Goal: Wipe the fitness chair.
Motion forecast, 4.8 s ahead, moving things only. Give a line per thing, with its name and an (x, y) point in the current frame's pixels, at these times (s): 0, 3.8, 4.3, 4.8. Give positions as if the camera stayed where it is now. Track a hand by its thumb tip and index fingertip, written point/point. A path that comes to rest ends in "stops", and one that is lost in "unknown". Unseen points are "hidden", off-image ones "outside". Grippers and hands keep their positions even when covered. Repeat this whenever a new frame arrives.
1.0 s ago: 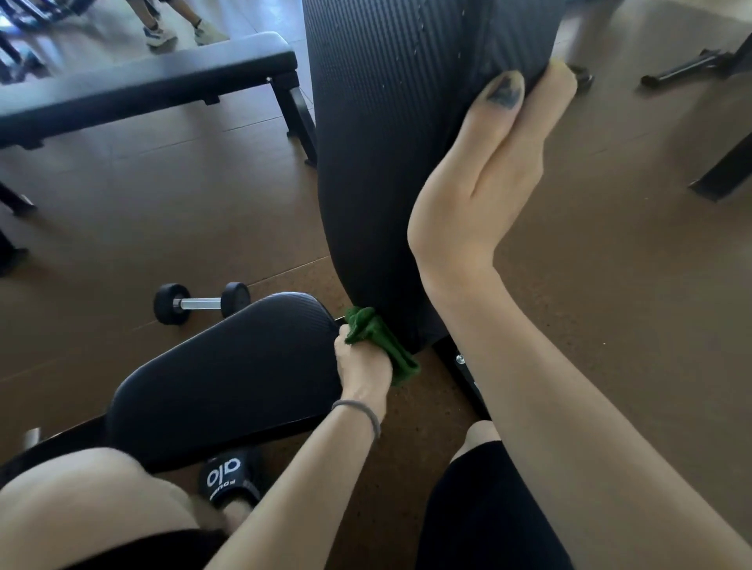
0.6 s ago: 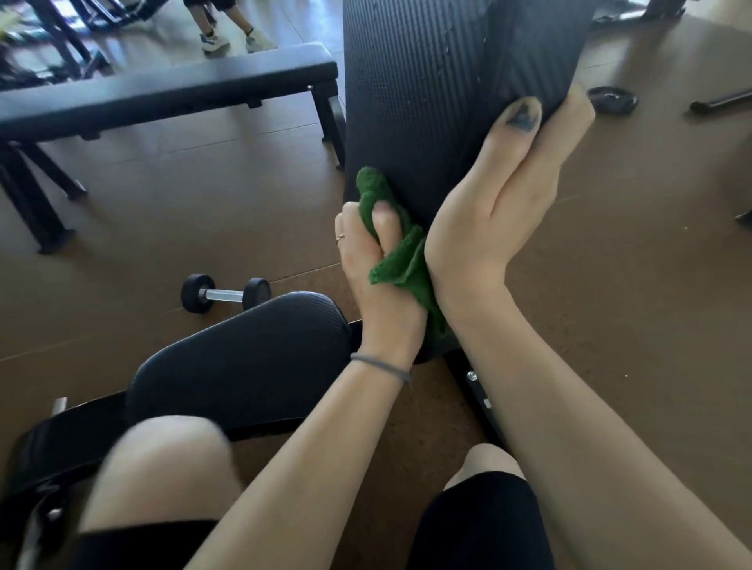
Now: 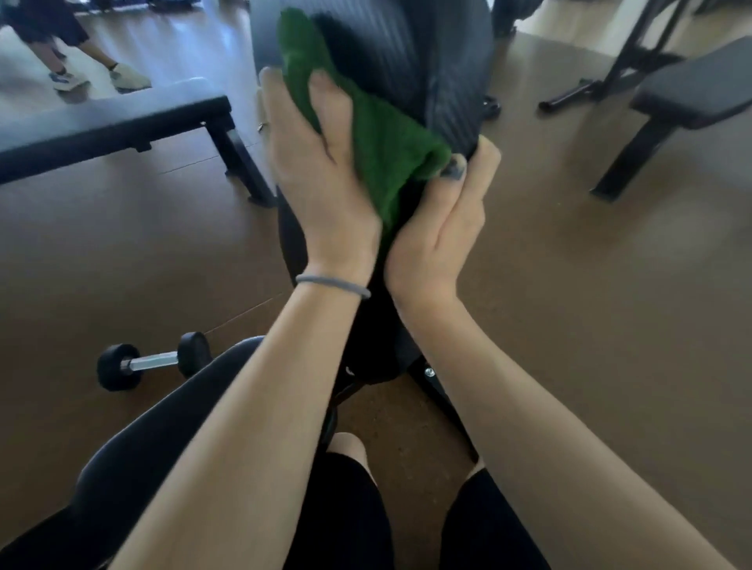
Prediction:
green cleaning cloth: (367, 132) hidden hidden (330, 254)

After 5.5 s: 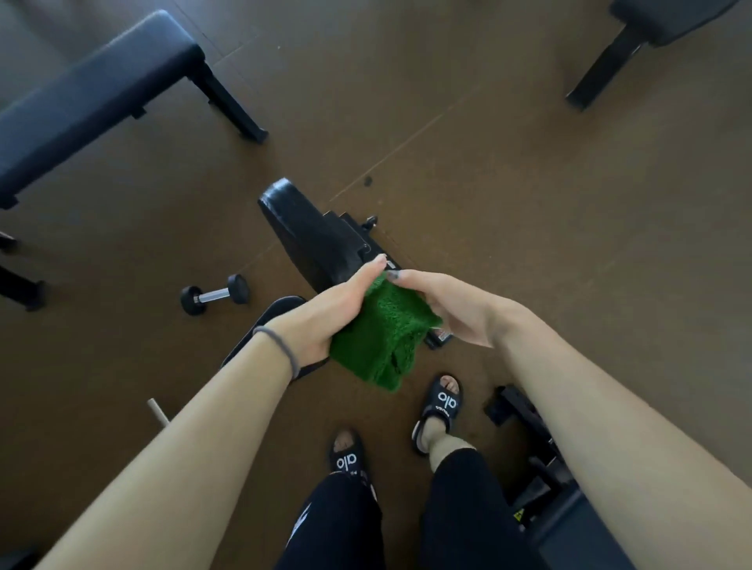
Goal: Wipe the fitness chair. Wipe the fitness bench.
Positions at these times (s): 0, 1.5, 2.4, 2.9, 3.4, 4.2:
green cleaning cloth: (383, 333) (435, 21) outside outside outside (166, 39)
left hand: (392, 254)/(410, 300) (431, 8)/(432, 0) outside outside outside (146, 56)/(151, 65)
right hand: (391, 278)/(372, 289) (443, 13)/(424, 1) outside outside outside (161, 46)/(150, 40)

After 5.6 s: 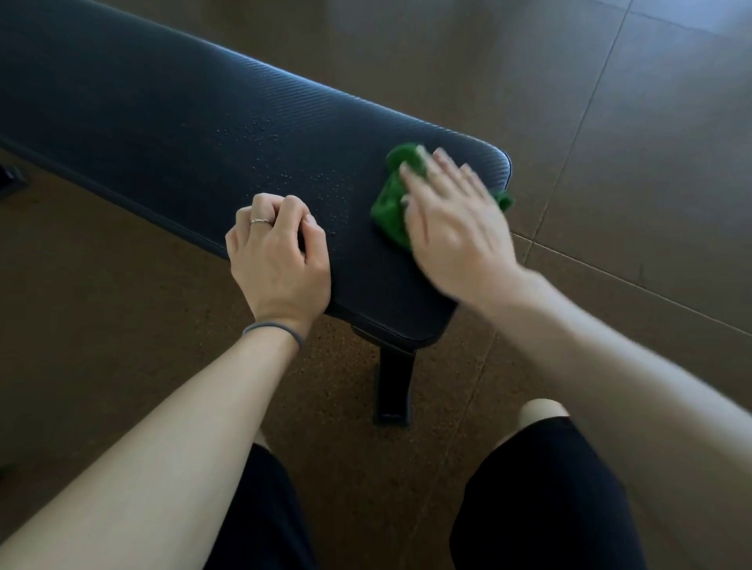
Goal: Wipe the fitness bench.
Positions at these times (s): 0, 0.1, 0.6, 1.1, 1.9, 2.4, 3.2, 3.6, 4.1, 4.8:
green cleaning cloth: (417, 194) (436, 149) (404, 240) (401, 240) (469, 175) (443, 216) (384, 143) (319, 243) (318, 252) (360, 263)
left hand: (302, 219)/(305, 230) (302, 219)/(307, 231) (307, 208)/(308, 222) (290, 194)/(287, 202) (294, 197)/(289, 205) (294, 196)/(290, 205) (239, 172)/(252, 161) (229, 172)/(250, 161) stops
right hand: (416, 186)/(416, 155) (435, 149)/(440, 120) (407, 231)/(428, 201) (392, 246)/(425, 217) (465, 172)/(496, 155) (444, 209)/(477, 190) (367, 132)/(386, 108) (291, 228)/(312, 194) (299, 261)/(312, 219) (335, 264)/(350, 225)

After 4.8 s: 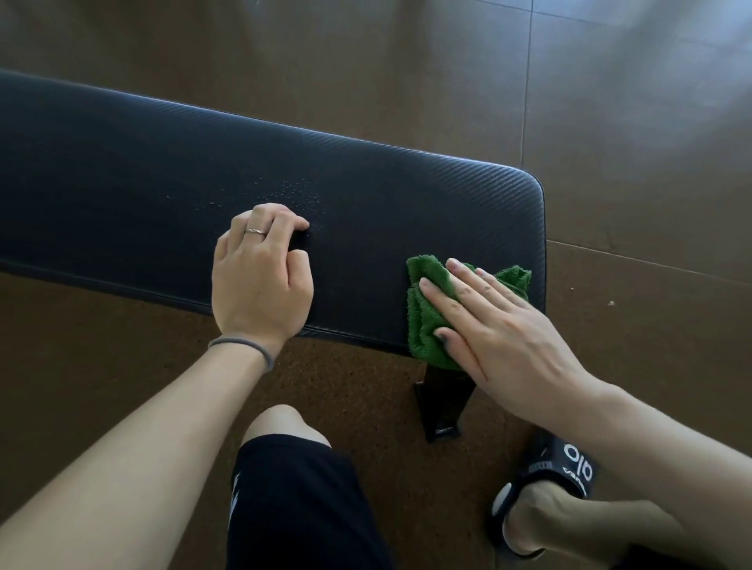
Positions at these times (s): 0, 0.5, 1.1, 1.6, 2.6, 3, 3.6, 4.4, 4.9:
green cleaning cloth: (452, 309) (377, 173) (424, 169) (470, 212) (372, 262) (332, 167) (264, 167) (257, 250) (230, 253)
left hand: (289, 246)/(301, 228) (283, 249)/(290, 222) (290, 246)/(296, 227) (293, 247)/(295, 230) (268, 237)/(277, 224) (202, 226)/(219, 223) (197, 229)/(212, 221) (135, 222)/(145, 224) (130, 222)/(144, 222)
right hand: (432, 317)/(425, 273) (370, 170)/(370, 145) (424, 166)/(424, 145) (469, 202)/(480, 177) (352, 261)/(352, 221) (314, 183)/(313, 154) (248, 170)/(242, 142) (242, 272)/(232, 233) (207, 270)/(200, 232)

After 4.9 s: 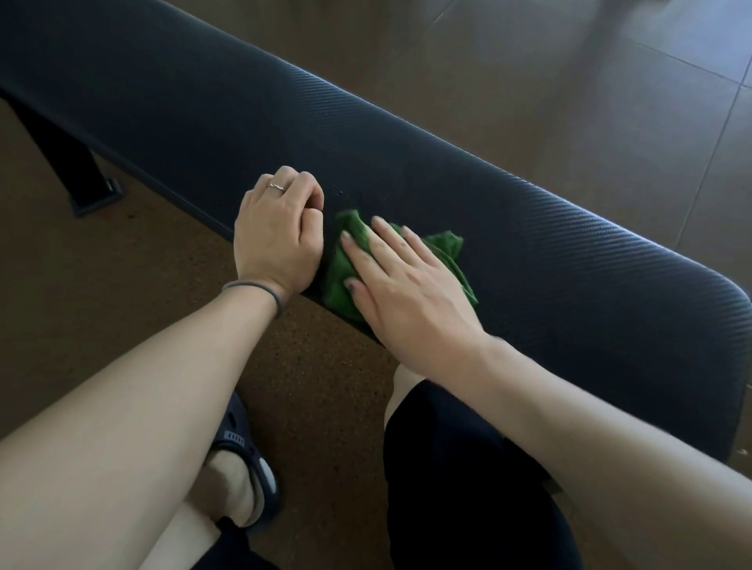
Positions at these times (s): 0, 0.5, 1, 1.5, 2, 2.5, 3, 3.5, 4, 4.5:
green cleaning cloth: (382, 267) (380, 215) (379, 181) (475, 185) (493, 196) (486, 216) (419, 222) (387, 163) (338, 145) (287, 189)
left hand: (307, 209)/(314, 210) (305, 208)/(315, 210) (302, 210)/(312, 211) (307, 209)/(316, 211) (309, 211)/(315, 213) (309, 211)/(316, 212) (308, 215)/(315, 212) (264, 165)/(270, 170) (216, 137)/(229, 147) (200, 111)/(215, 124)
right hand: (359, 278)/(360, 237) (362, 224)/(369, 191) (365, 179)/(364, 152) (451, 166)/(463, 143) (493, 197)/(498, 172) (477, 215)/(483, 188) (401, 220)/(409, 188) (360, 160)/(378, 133) (317, 131)/(343, 110) (263, 164)/(292, 143)

